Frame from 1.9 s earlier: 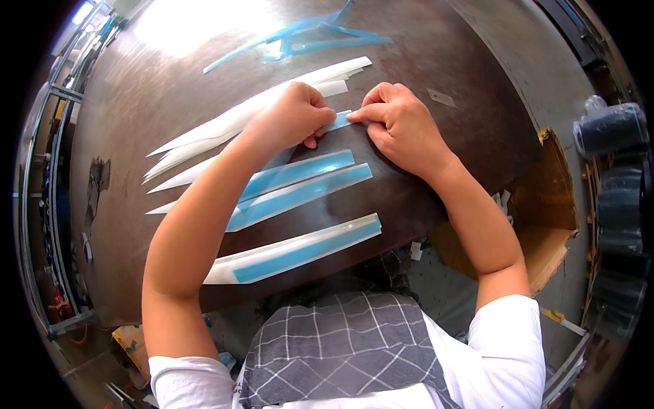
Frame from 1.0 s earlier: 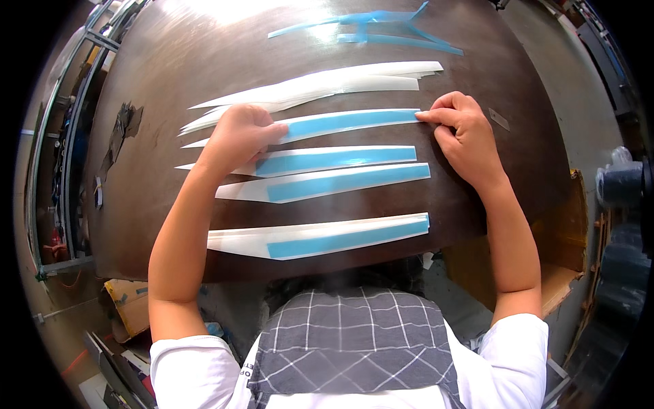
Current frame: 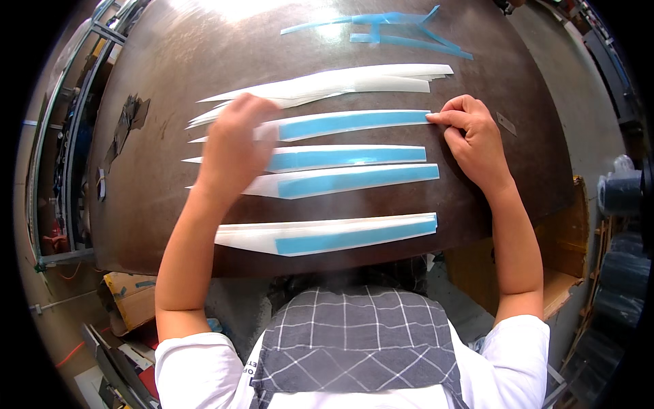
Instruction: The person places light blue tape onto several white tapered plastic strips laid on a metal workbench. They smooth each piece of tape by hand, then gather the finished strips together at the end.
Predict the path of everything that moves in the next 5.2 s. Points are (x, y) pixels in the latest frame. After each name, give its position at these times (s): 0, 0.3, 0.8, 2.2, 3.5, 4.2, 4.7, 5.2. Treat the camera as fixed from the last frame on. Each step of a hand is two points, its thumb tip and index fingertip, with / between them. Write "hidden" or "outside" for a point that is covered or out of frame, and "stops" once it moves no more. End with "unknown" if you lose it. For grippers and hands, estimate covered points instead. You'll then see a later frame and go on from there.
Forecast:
white tapered plastic strip: (315, 126) (315, 126) (315, 126) (315, 126) (310, 228) hidden hidden hidden
white tapered strip with blue tape: (310, 158) (310, 158) (310, 158) (299, 153) (304, 233) hidden hidden hidden
white tapered strip with blue tape: (318, 183) (318, 183) (318, 183) (295, 166) (301, 237) (297, 221) (324, 233) (324, 233)
white tapered plastic strip: hidden hidden hidden hidden hidden hidden (329, 82) (319, 151)
left hand: (280, 138)/(273, 116) (330, 175)/(320, 126) (319, 171)/(305, 127) (246, 164)/(242, 148) (248, 235)/(251, 219) (245, 223)/(262, 196) (292, 97)/(297, 77) (290, 148)/(289, 140)
right hand: (445, 122)/(430, 117) (396, 143)/(386, 114) (393, 164)/(417, 112) (415, 152)/(417, 146) (430, 221)/(422, 203) (421, 203)/(410, 190) (405, 79)/(407, 69) (416, 137)/(418, 131)

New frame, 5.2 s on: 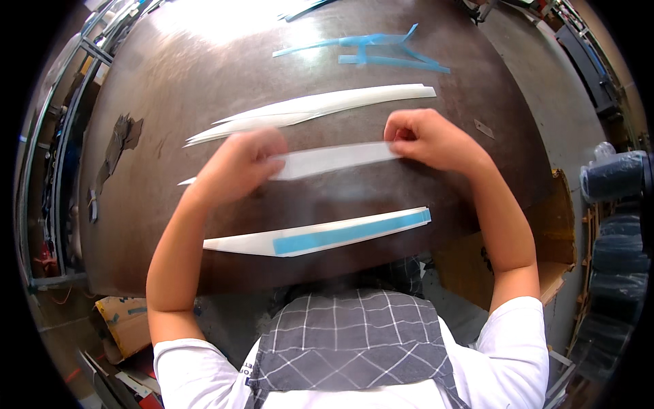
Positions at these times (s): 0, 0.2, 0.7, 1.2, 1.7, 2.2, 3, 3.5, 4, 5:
white tapered plastic strip: hidden hidden (317, 97) (310, 142) (388, 129) stops
light blue tape strip: (412, 51) (412, 51) (412, 51) (412, 51) (409, 47) (408, 58) (347, 138) (377, 164) (333, 183) (321, 181)
left hand: (278, 162)/(276, 155) (275, 143)/(272, 129) (278, 100)/(279, 93) (254, 143)/(257, 141) (291, 124)/(295, 113) (356, 48)/(360, 55) (375, 109)/(375, 126) (382, 146)/(375, 159) (392, 150)/(378, 160) (379, 149)/(371, 158)
right hand: (393, 146)/(395, 141) (402, 109)/(406, 101) (406, 86)/(412, 77) (391, 122)/(395, 119) (408, 52)/(418, 50) (420, 65)/(426, 58) (417, 120)/(406, 126) (415, 137)/(408, 156) (433, 131)/(429, 143) (426, 142)/(422, 148)

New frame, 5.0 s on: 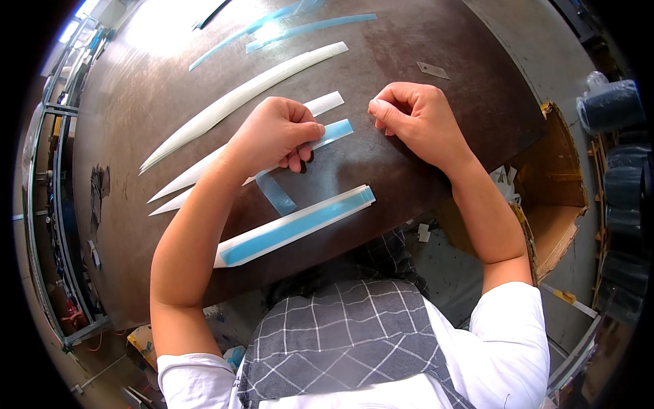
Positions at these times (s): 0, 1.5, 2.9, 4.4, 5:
light blue tape strip: (266, 181) (276, 156) (287, 164) stops
light blue tape strip: (312, 28) (312, 28) (312, 28) (365, 45) (317, 113)
left hand: (323, 128)/(315, 141) (223, 179)/(217, 195) (274, 226)/(252, 178) (345, 64)/(341, 51) (312, 125)/(302, 107)
right hand: (371, 106)/(372, 114) (370, 131)/(353, 127) (326, 196)/(313, 145) (361, 54)/(358, 51) (350, 110)/(347, 114)

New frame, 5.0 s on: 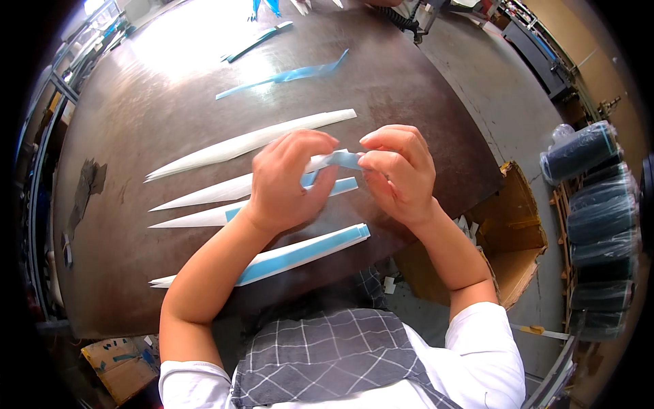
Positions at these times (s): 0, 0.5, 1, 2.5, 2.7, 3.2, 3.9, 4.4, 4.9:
light blue tape strip: (337, 160) (342, 159) (269, 189) (324, 160) (324, 160) (288, 168) (280, 173) stops
left hand: (331, 168)/(331, 152) (332, 159)/(331, 166) (330, 157)/(320, 166) (325, 154)/(314, 164) (325, 154)/(315, 164) (268, 171)/(256, 180) (238, 183)/(225, 196) (240, 182)/(227, 195) (210, 194)/(195, 196)
right hand: (362, 160)/(365, 162) (365, 147)/(367, 141) (366, 148)/(366, 146) (360, 161)/(345, 154) stops

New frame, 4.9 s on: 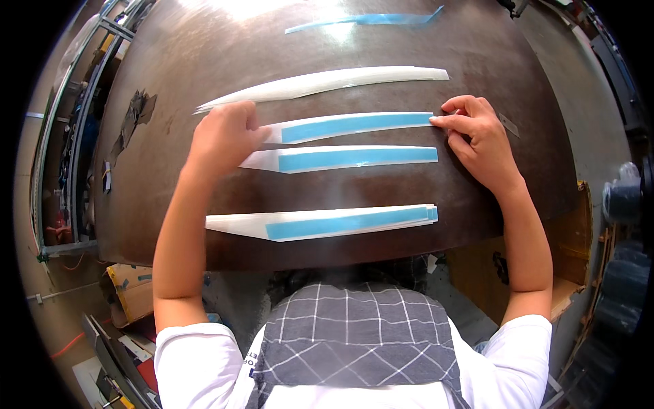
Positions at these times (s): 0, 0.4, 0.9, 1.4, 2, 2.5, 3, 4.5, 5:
white tapered plastic strip: (318, 127) (318, 127) (318, 127) (318, 127) (326, 111) (337, 168) stops
white tapered plastic strip: hidden hidden hidden hidden hidden hidden (348, 77) (267, 123) (267, 123)
white tapered plastic strip: hidden hidden hidden hidden hidden hidden hidden (341, 99) (291, 108)
light blue tape strip: (358, 123) (372, 120) (372, 120) (372, 120) (369, 109) (383, 165) stops
light blue tape strip: (394, 18) (394, 18) (394, 18) (394, 18) (394, 18) (394, 18) (394, 18) (394, 18) (413, 18)
left hand: (274, 131)/(256, 132) (336, 180)/(329, 126) (326, 178)/(319, 128) (296, 139)/(301, 111) (268, 121)/(270, 115) (278, 120)/(275, 102) (298, 89)/(302, 76) (315, 103)/(320, 94) (319, 94)/(326, 80)
right hand: (449, 128)/(437, 121) (400, 154)/(392, 114) (405, 161)/(425, 114) (437, 127)/(438, 98) (433, 113)/(431, 109) (439, 97)/(441, 85) (444, 81)/(449, 72) (445, 89)/(440, 85) (437, 28)/(434, 24)

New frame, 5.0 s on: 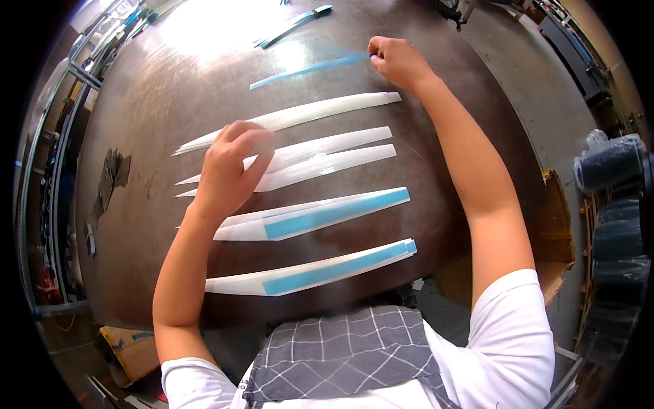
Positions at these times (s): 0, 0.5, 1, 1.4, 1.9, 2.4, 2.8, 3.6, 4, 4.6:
light blue tape strip: (350, 54) (351, 128) (343, 140) (318, 166) (312, 200) (317, 192) (317, 191) (315, 192) (325, 162) (309, 170)
left hand: (269, 150)/(273, 136) (338, 86)/(359, 103) (346, 110)/(360, 120) (338, 136)/(346, 151) (359, 155)/(351, 171) (361, 151)/(353, 164) (359, 152)/(353, 166) (355, 151)/(349, 164) (313, 160)/(296, 174) (257, 178)/(245, 194)
right hand: (375, 59)/(372, 55) (360, 140)/(349, 127) (363, 177)/(352, 168) (373, 180)/(368, 152) (405, 166)/(401, 146) (416, 160)/(412, 155) (414, 163)/(410, 159) (394, 170)/(381, 155) stops

